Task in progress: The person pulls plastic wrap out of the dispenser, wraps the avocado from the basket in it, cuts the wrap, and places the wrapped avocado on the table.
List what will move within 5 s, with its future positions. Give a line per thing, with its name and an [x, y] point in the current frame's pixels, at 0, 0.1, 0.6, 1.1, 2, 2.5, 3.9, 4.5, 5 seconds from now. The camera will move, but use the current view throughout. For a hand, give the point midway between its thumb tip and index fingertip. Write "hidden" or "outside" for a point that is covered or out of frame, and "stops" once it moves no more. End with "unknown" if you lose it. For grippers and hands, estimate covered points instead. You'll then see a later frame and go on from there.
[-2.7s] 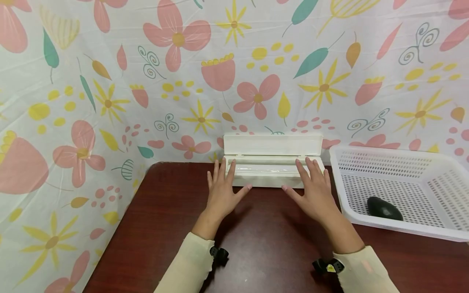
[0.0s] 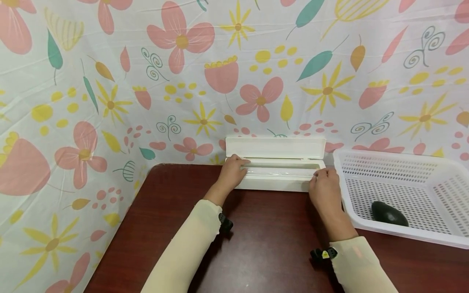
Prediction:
left hand: [257, 166] [257, 166] [256, 169] [254, 169] [256, 168] [254, 165] [248, 161] [243, 161] [241, 161]

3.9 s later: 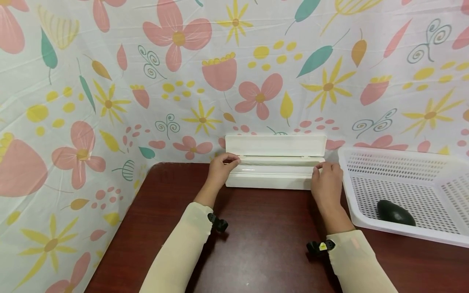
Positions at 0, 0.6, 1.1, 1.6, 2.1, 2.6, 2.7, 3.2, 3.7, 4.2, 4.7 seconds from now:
left hand: [248, 160] [243, 160] [240, 159] [239, 158] [238, 158] stops
right hand: [325, 168] [325, 166] [325, 165] [327, 164] [327, 165] [328, 163] [329, 163] [332, 162] [334, 162] [336, 164] [338, 166]

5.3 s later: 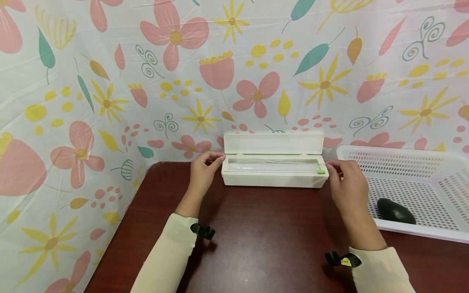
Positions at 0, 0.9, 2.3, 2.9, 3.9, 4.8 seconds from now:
left hand: [232, 156] [230, 155] [226, 152] [225, 151] [222, 152] [218, 159]
right hand: [336, 164] [340, 165] [346, 166] [349, 166] [353, 167] [357, 177]

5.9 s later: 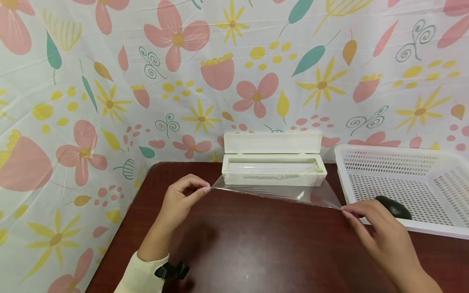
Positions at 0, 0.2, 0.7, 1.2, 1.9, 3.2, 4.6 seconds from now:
clear plastic wrap sheet: [275, 185] [274, 188] [272, 195] [271, 201] [273, 207] stops
left hand: [216, 187] [216, 192] [214, 196] [217, 210] [224, 233] [228, 240] [228, 241]
right hand: [352, 214] [350, 221] [336, 233] [337, 247] [336, 251] [330, 252] [334, 257]

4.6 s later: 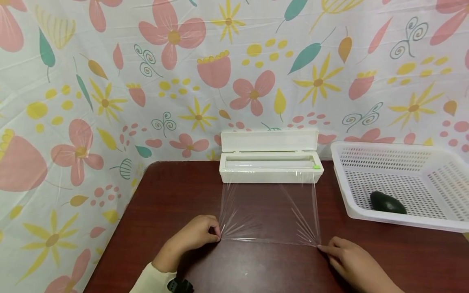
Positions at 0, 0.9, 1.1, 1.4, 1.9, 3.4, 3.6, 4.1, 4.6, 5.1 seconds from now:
left hand: [226, 239] [227, 239] [226, 239] [228, 238] [231, 231] stops
right hand: [331, 252] [332, 254] [333, 253] [335, 248] [343, 236] [387, 205] [389, 203] [394, 200] [393, 198] [390, 195]

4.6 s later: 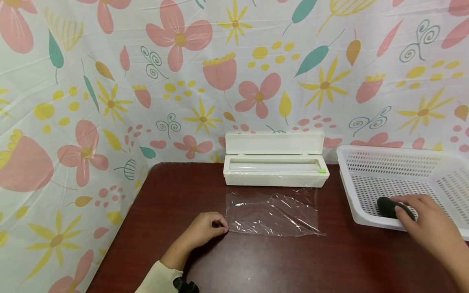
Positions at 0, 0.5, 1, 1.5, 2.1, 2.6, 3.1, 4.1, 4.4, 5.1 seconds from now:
dark green avocado: [393, 208] [393, 208] [393, 208] [393, 208] [393, 207] [393, 207] [392, 206] [393, 205] [393, 204] [397, 198]
right hand: [402, 204] [398, 201] [396, 202] [391, 201] [389, 201] [389, 202] [389, 202] [390, 200] [392, 198] [394, 190]

